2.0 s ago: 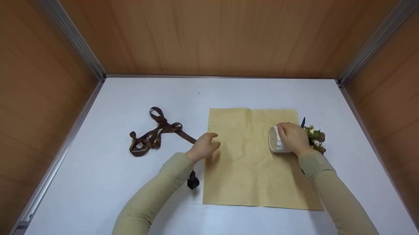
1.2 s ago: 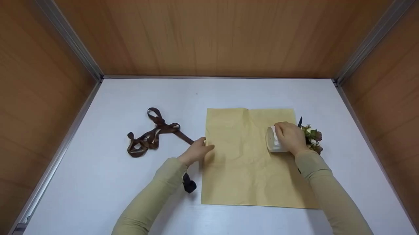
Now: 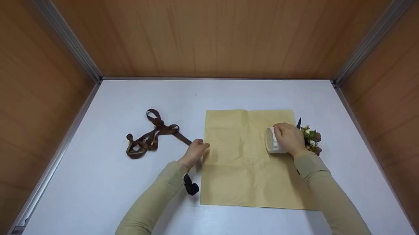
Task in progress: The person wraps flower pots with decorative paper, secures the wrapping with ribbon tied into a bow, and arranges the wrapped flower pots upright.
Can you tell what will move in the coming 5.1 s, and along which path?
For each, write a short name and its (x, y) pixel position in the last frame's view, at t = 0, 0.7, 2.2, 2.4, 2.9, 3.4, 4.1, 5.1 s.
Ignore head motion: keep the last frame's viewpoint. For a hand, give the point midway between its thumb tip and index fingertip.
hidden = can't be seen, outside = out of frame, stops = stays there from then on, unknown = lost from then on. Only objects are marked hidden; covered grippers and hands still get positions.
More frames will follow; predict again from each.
white flower pot with artificial flowers: (285, 140) (285, 140) (284, 140) (284, 140) (288, 140) (292, 140) (294, 138) hidden
green and tan wrapping paper: (253, 158) (253, 157) (263, 157) (263, 157) (269, 157) (279, 155) (282, 156) hidden
left hand: (203, 143) (205, 146) (244, 129) (248, 126) (260, 124) (273, 125) (278, 129) unknown
right hand: (272, 127) (271, 128) (272, 126) (273, 123) (283, 116) (287, 114) (288, 111) unknown

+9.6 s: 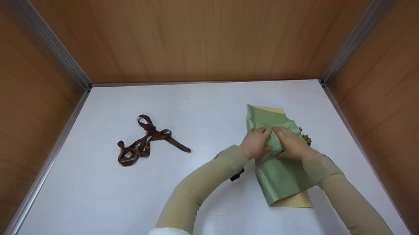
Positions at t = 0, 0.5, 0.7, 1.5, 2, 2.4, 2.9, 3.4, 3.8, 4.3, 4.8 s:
white flower pot with artificial flowers: (306, 140) (307, 140) (307, 140) (308, 141) (308, 141) (307, 138) (297, 129) (275, 120) (264, 121) (263, 121) (267, 122)
green and tan wrapping paper: (280, 157) (282, 157) (281, 157) (278, 154) (277, 153) (278, 153) (273, 149) (265, 147) (259, 148) stops
left hand: (269, 140) (267, 144) (267, 144) (267, 141) (268, 142) (267, 144) (265, 145) (258, 155) (253, 161) (248, 152) (248, 153)

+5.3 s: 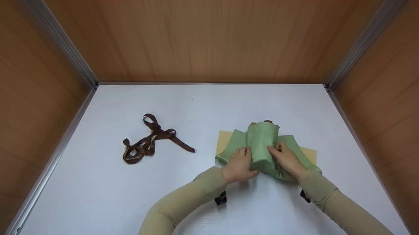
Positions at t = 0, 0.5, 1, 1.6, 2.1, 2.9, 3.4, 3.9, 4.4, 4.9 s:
left hand: (250, 159) (250, 162) (252, 152) (258, 152) (257, 153) (222, 156) (221, 159) (218, 163) (218, 154) (226, 154)
right hand: (268, 149) (269, 146) (265, 145) (264, 142) (258, 134) (257, 134) stops

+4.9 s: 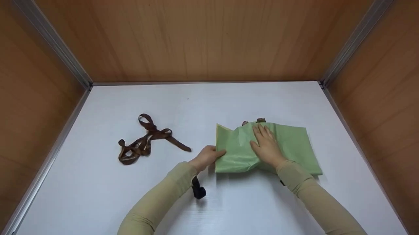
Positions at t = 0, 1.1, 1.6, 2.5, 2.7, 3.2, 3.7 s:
left hand: (223, 153) (224, 152) (229, 150) (228, 155) (226, 158) (225, 156) (237, 150)

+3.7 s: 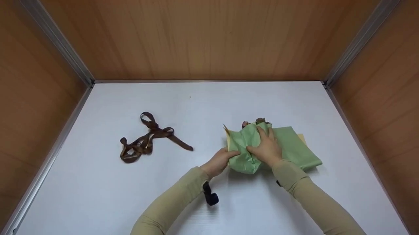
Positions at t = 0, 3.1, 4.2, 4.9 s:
white flower pot with artificial flowers: (259, 121) (250, 121) (254, 120) (250, 121)
right hand: (250, 137) (250, 123) (269, 120) (272, 120)

